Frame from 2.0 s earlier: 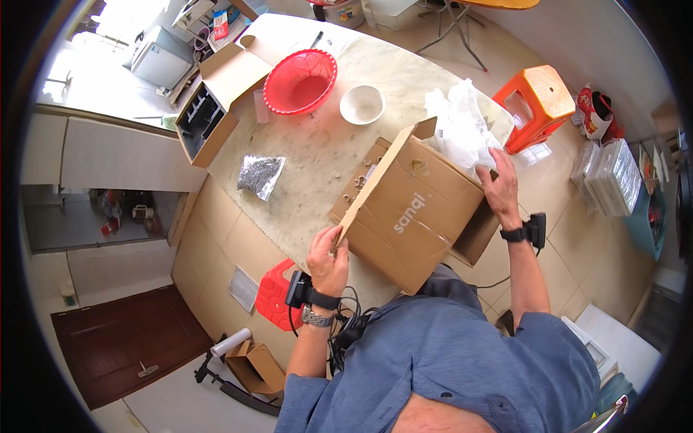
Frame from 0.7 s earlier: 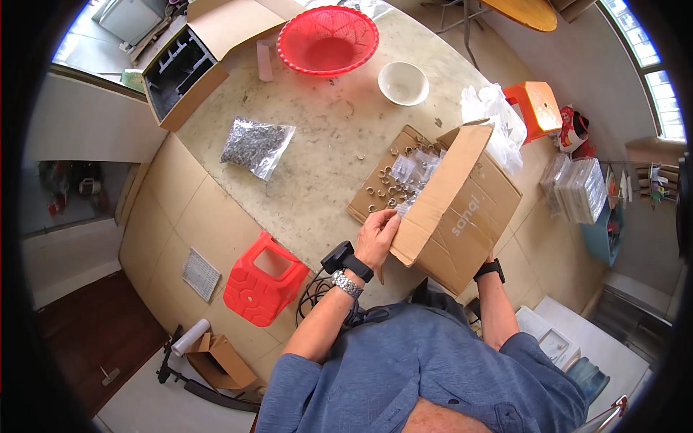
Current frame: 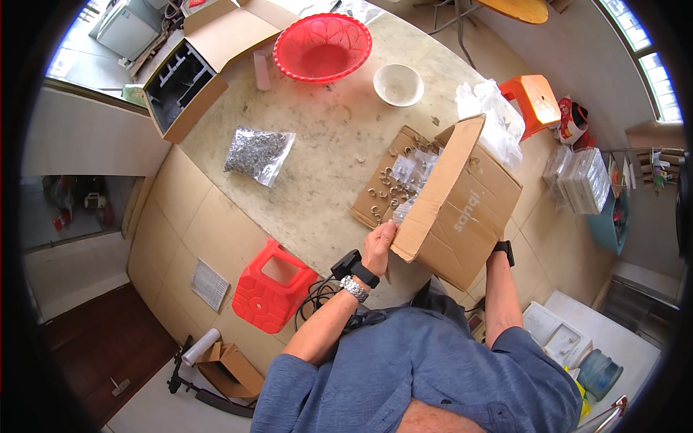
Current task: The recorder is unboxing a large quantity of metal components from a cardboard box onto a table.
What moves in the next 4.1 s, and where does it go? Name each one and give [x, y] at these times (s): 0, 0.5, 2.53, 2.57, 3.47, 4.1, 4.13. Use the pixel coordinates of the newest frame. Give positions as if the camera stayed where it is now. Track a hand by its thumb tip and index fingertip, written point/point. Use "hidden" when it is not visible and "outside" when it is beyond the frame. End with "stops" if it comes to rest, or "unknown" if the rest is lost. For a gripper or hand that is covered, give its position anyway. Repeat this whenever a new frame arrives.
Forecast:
brown sanqi cardboard box: [450, 206] [441, 209] [439, 228] [439, 229] [445, 222] [432, 217] [431, 218]
left hand: [390, 222]/[400, 230] [377, 234]/[389, 236] [342, 232]/[364, 234] [342, 232]/[363, 233] [351, 227]/[366, 229] [336, 221]/[357, 214] [336, 223]/[356, 215]
right hand: [499, 197]/[486, 198] [492, 192]/[485, 193] [524, 206]/[502, 206] [525, 205]/[503, 206] [510, 210]/[499, 208] [502, 200]/[489, 198] [501, 200]/[489, 197]

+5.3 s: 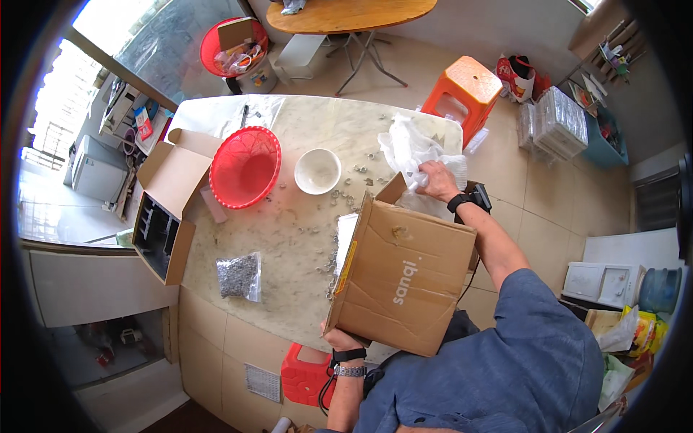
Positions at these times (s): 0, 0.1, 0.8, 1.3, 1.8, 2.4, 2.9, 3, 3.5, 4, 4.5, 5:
brown sanqi cardboard box: [403, 276] [404, 276] [407, 276] [412, 274] [423, 272] [423, 272] [423, 272] [423, 272] [423, 272] [415, 280] stops
crumpled white plastic wrapping: [420, 160] [418, 163] [434, 169] [445, 174] [453, 185] [437, 286] [497, 269] [506, 249] [473, 234] [477, 221] hidden hidden
white woven plastic sheet: [345, 238] [345, 238] [345, 238] [345, 238] [345, 238] [345, 238] [345, 238] [345, 238] [345, 238] [345, 238] [362, 248] [359, 249]
left hand: [322, 315]/[334, 301] [321, 314]/[333, 299] [328, 320]/[332, 309] [330, 316]/[342, 308] [321, 325]/[330, 314] [433, 311]/[413, 274] [478, 310]/[475, 269] [474, 314]/[472, 273] [355, 325]/[336, 307] [364, 316]/[360, 303] [379, 278]/[358, 264] [369, 274]/[361, 269]
right hand: [418, 192]/[419, 169] [418, 187]/[422, 172] [446, 179]/[440, 173] [467, 181]/[459, 176] [474, 189]/[468, 180] [421, 322]/[422, 295] [491, 274]/[495, 257] [506, 247]/[504, 239] [464, 234]/[469, 233] [470, 236]/[473, 234] [463, 208]/[466, 191] [396, 309]/[395, 286]

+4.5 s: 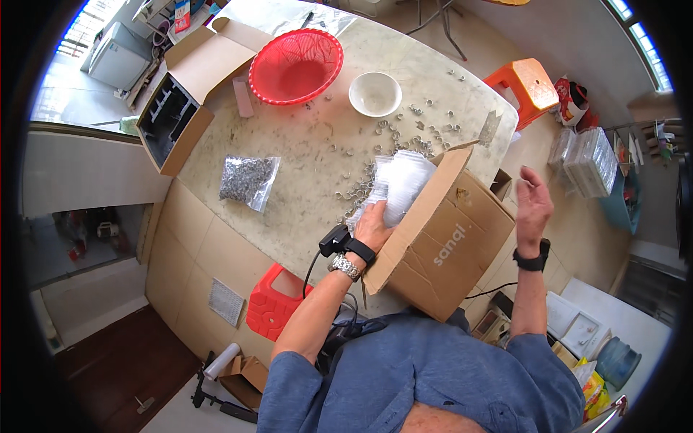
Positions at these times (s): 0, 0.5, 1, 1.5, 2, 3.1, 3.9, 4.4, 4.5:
white woven plastic sheet: [398, 186] [397, 186] [387, 203] [387, 203] [387, 203] [387, 203] [387, 203] [391, 198] [390, 193]
left hand: [399, 225]/[382, 203] [392, 217]/[384, 209] [378, 221]/[371, 209] [339, 289]/[336, 281] [330, 302]/[327, 292] [344, 322]/[342, 310] [333, 291]/[335, 278] [380, 232]/[370, 203] [386, 221]/[374, 195]
right hand: [515, 186]/[521, 172] [422, 260]/[429, 235] [426, 296]/[439, 270] [480, 337]/[488, 326] [435, 386]/[435, 378] [432, 380]/[434, 377] [421, 371]/[414, 359] [388, 308]/[395, 294] [402, 294]/[410, 283]

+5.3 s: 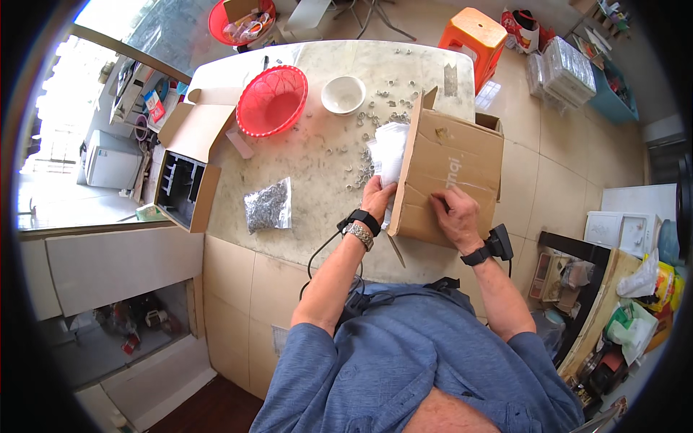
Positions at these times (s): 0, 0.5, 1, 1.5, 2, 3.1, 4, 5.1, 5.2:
white woven plastic sheet: [390, 155] [380, 168] [376, 171] [375, 173] [374, 175] [363, 175] [348, 175] [331, 175] [331, 175]
heap of metal clips in plastic: [368, 162] [400, 177] [400, 174] [395, 173] [397, 173] [397, 168] [393, 163] [392, 156] [392, 156]
left hand: [397, 184]/[396, 176] [382, 188]/[381, 178] [369, 189]/[368, 181] [356, 191]/[356, 181] [349, 197]/[349, 185] [351, 192]/[357, 182] [352, 192]/[352, 180] [352, 198]/[351, 193] [352, 197]/[352, 192]
right hand: [436, 200]/[438, 198] [453, 205]/[454, 200] [457, 201]/[458, 198] [459, 199]/[460, 197] [458, 195]/[460, 193] [460, 190]/[463, 189] [453, 194]/[456, 191] [378, 217]/[371, 186] [379, 216]/[371, 185]

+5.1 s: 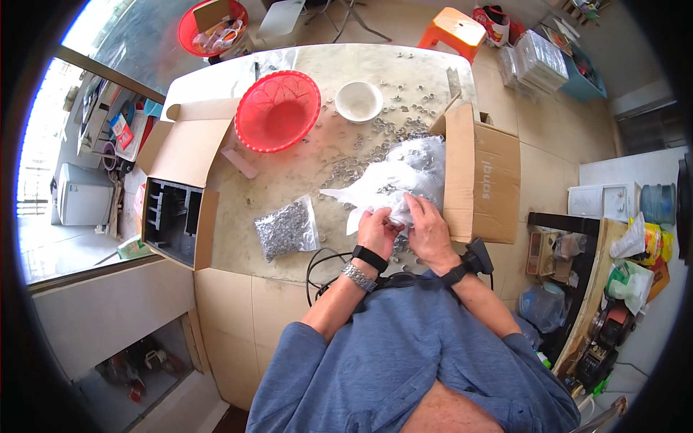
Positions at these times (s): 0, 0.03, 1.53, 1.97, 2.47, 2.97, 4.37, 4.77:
white woven plastic sheet: [384, 189] [385, 189] [383, 201] [376, 203] [380, 202] [383, 186] [388, 199] [387, 196]
left hand: [386, 209]/[382, 204] [386, 208]/[383, 203] [365, 205]/[363, 206] [376, 216]/[367, 208] [365, 229]/[352, 223] [372, 225]/[369, 221] [369, 195]/[367, 187] [365, 193]/[363, 186]
right hand: [417, 225]/[409, 195] [418, 224]/[410, 194] [415, 192]/[413, 188] [406, 198]/[407, 185] [410, 187]/[410, 183] [421, 176]/[419, 173] [414, 181]/[414, 180] [421, 176]/[420, 172]

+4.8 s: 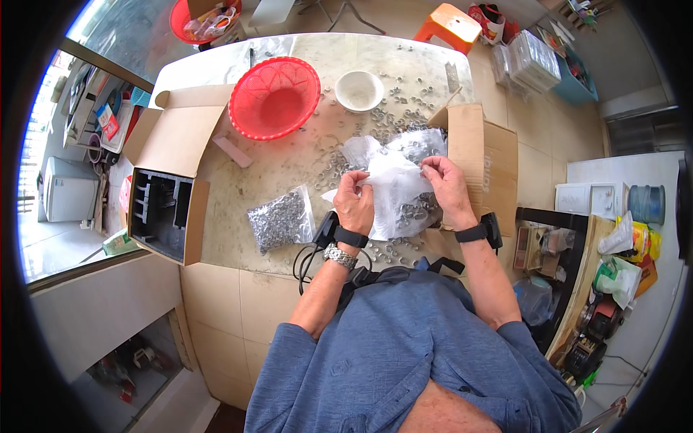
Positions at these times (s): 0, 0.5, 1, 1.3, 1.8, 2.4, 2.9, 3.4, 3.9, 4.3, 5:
white woven plastic sheet: [388, 187] [366, 183] [354, 182] [358, 181] [368, 181] [362, 173] [358, 174] [357, 174] [364, 181] [365, 182] [368, 191]
left hand: [365, 184]/[364, 176] [329, 184]/[327, 176] [310, 194]/[305, 184] [313, 195]/[307, 183] [346, 193]/[342, 183] [355, 190]/[354, 180] [351, 187]/[355, 180] [348, 187]/[354, 179] [356, 193]/[360, 186] [365, 200]/[367, 190] [369, 199]/[375, 210]
right hand: [423, 168]/[421, 164] [403, 176]/[411, 154] [409, 176]/[409, 170] [425, 171]/[421, 163] [393, 191]/[390, 178] [384, 216]/[388, 197] [384, 206]/[386, 195] [373, 204]/[376, 194] [385, 194]/[386, 188] [376, 203]/[372, 187] [381, 210]/[379, 185]

